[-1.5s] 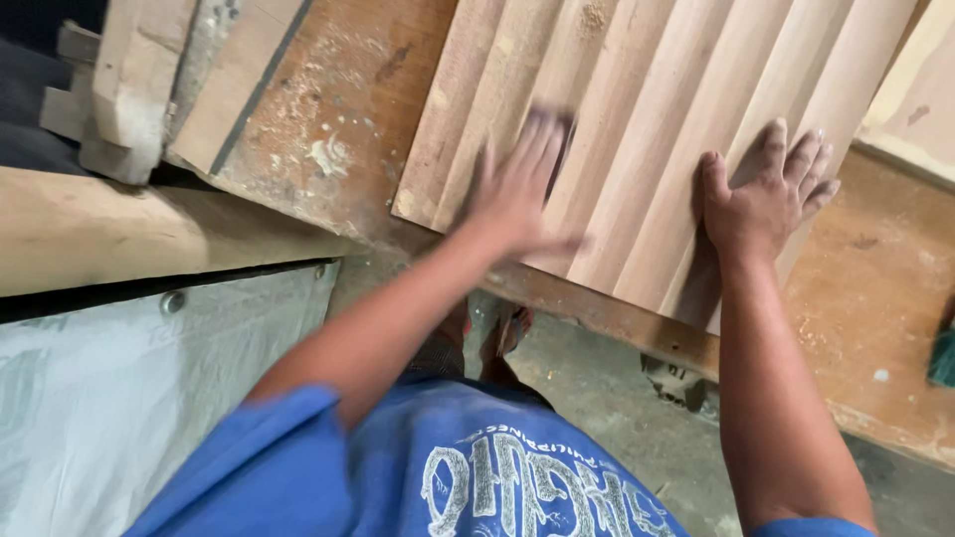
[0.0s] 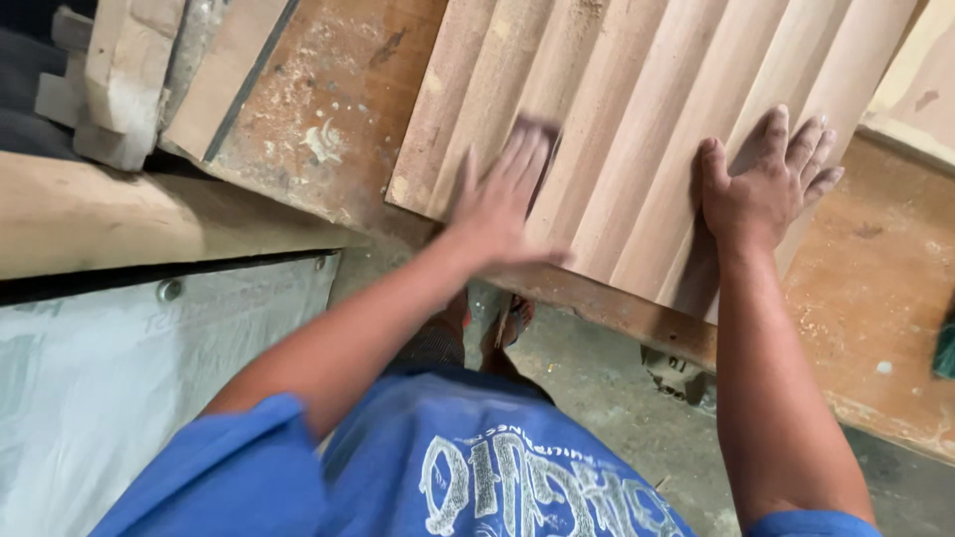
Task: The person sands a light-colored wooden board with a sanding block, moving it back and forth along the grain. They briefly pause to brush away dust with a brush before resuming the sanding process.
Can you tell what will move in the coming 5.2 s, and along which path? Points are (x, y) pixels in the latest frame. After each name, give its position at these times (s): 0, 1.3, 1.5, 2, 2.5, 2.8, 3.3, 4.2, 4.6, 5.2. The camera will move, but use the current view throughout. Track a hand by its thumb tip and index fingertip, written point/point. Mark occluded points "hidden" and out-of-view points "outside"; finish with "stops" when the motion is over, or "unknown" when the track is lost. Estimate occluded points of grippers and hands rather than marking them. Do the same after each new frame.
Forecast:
dark maroon sandpaper block: (533, 154) (491, 230) (460, 256) (520, 244) (484, 191) (491, 201) (481, 190) (517, 94) (535, 42) (496, 147)
left hand: (582, 263)/(541, 138) (494, 252)/(516, 240) (455, 266)/(476, 265) (498, 98)/(524, 34) outside outside outside stops
right hand: (710, 142)/(780, 108) (577, 226)/(611, 171) (469, 291)/(490, 274) (524, 271)/(535, 236) (479, 232)/(491, 183) (396, 218)/(481, 183) (374, 212)/(475, 166) (405, 139)/(508, 91) (416, 80)/(530, 40) (384, 180)/(491, 131)

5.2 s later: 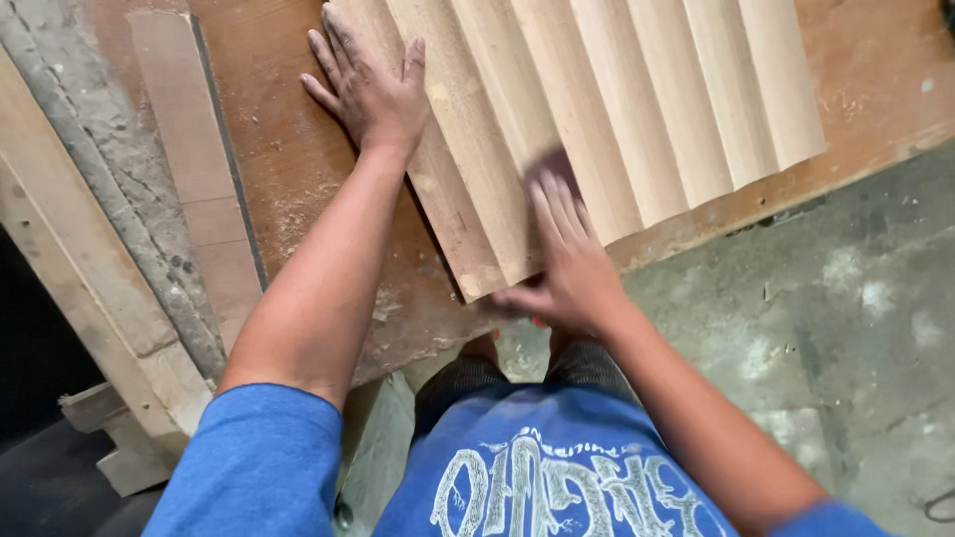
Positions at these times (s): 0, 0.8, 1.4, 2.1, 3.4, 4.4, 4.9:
dark maroon sandpaper block: (552, 185) (540, 160) (500, 69) (556, 225) (521, 132) (519, 147) (524, 162)
right hand: (487, 289)/(531, 176) (483, 268)/(526, 156) (446, 202)/(493, 85) (501, 317)/(535, 207) (470, 248)/(514, 138) (476, 260)/(509, 146) (481, 279)/(515, 159)

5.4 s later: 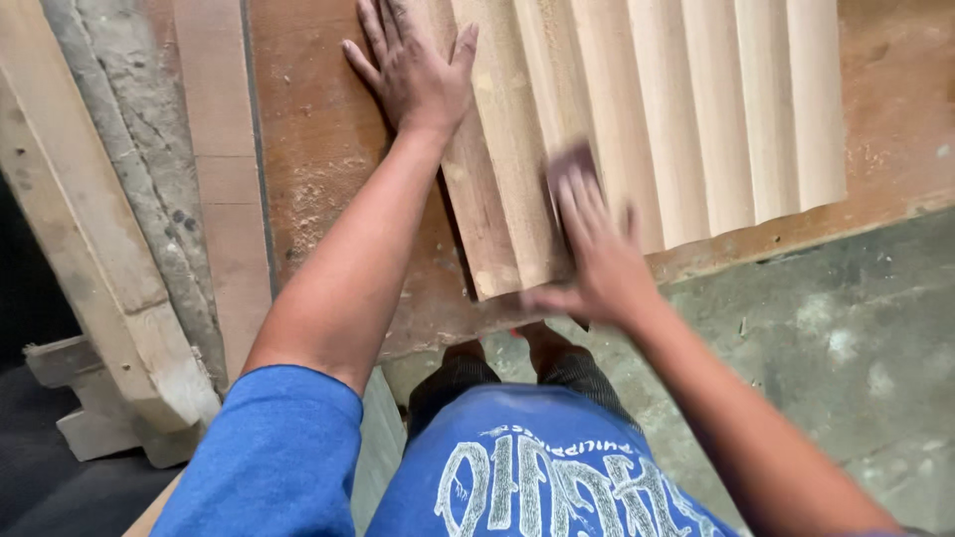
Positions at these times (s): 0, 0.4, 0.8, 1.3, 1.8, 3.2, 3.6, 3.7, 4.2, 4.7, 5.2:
dark maroon sandpaper block: (573, 180) (537, 26) (538, 11) (544, 18) (550, 46) (573, 121) (586, 180) (567, 80) (562, 60) (555, 45) (553, 41)
right hand: (514, 289)/(559, 169) (473, 154)/(529, 34) (470, 148)/(535, 30) (474, 156)/(537, 40) (482, 159)/(544, 57) (500, 215)/(553, 103) (521, 269)/(570, 167) (495, 196)/(551, 92) (486, 165)/(546, 58) (480, 157)/(541, 42) (475, 159)/(539, 38)

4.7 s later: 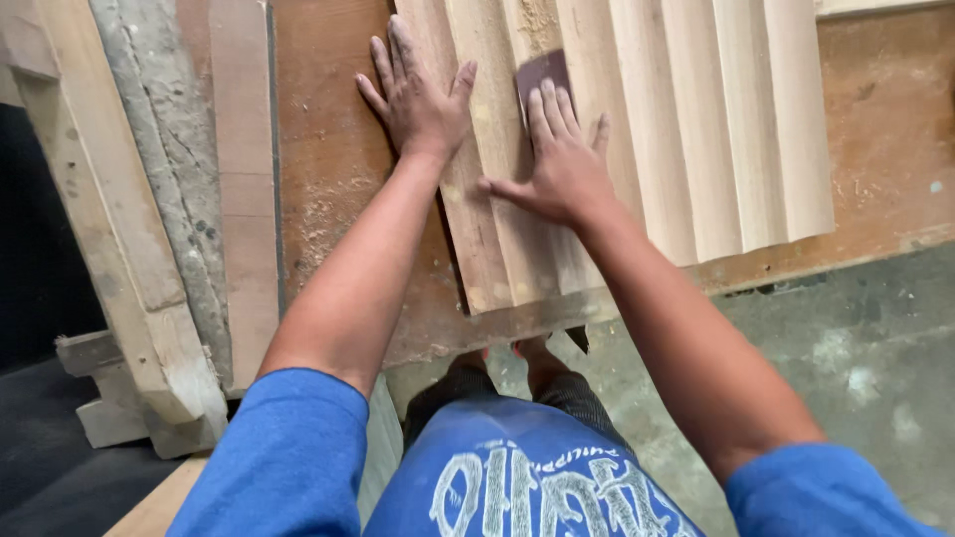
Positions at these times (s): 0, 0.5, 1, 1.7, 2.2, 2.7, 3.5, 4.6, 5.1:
dark maroon sandpaper block: (545, 90) (543, 86) (538, 76) (541, 118) (543, 152) (596, 276) (573, 79) (608, 264) (609, 270)
left hand: (472, 62)/(393, 24) (476, 67)/(398, 27) (473, 67)/(395, 27) (457, 48)/(396, 17) (547, 186)/(543, 159) (685, 333)/(597, 265) (690, 128)/(575, 66) (716, 321)/(611, 247) (718, 329)/(611, 254)

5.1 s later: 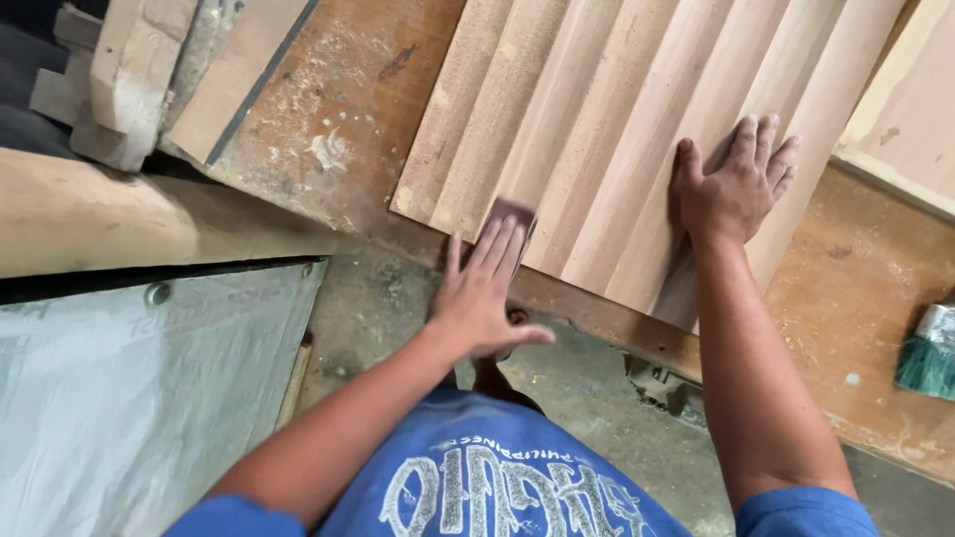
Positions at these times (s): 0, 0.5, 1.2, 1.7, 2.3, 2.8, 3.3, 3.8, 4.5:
dark maroon sandpaper block: (506, 234) (524, 194) (523, 211) (517, 212) (523, 194) (534, 168) (544, 141) (545, 138) (588, 36)
left hand: (561, 342)/(519, 226) (581, 294)/(540, 180) (590, 303)/(537, 198) (584, 312)/(529, 202) (593, 296)/(536, 178) (602, 264)/(546, 148) (616, 234)/(558, 121) (611, 236)/(559, 121) (664, 128)/(601, 28)

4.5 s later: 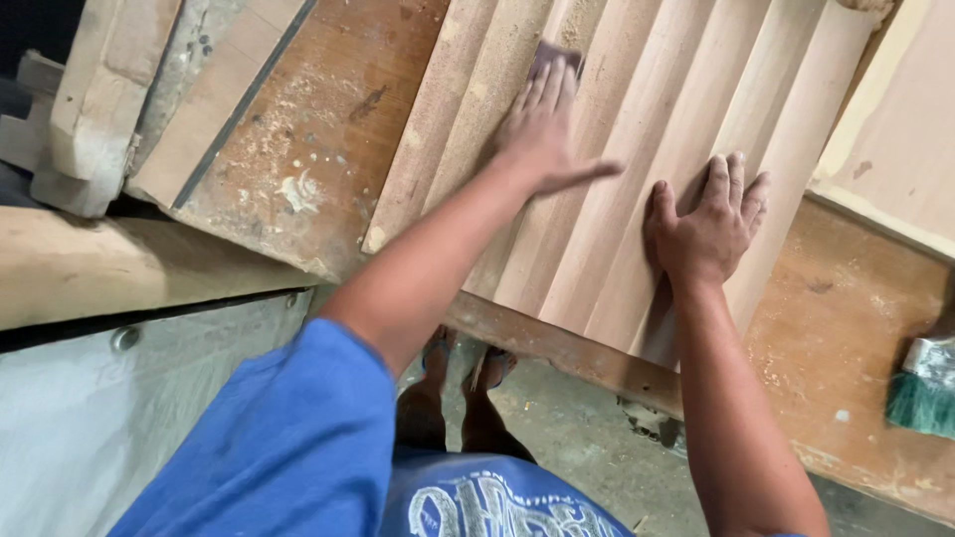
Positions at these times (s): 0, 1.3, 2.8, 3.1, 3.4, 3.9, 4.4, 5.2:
dark maroon sandpaper block: (552, 78) (484, 260) (552, 64) (465, 289) (484, 383) (568, 360) (415, 273) (291, 213)
paintbrush with green bristles: (931, 362) (931, 362) (931, 362) (931, 362) (931, 362) (931, 362) (931, 362) (606, 248)
left hand: (631, 169)/(566, 68) (550, 358)/(502, 247) (605, 161)/(575, 55) (458, 347)/(489, 298) (473, 389)/(491, 397) (508, 77)/outside (405, 278)/(439, 248) (310, 186)/(324, 175)
right hand: (664, 188)/(719, 158) (665, 182)/(720, 152) (663, 184)/(716, 154) (654, 194)/(699, 166) (472, 426)/(486, 399) (555, 362)/(563, 368) (698, 339)/(728, 331) (589, 281)/(605, 236)

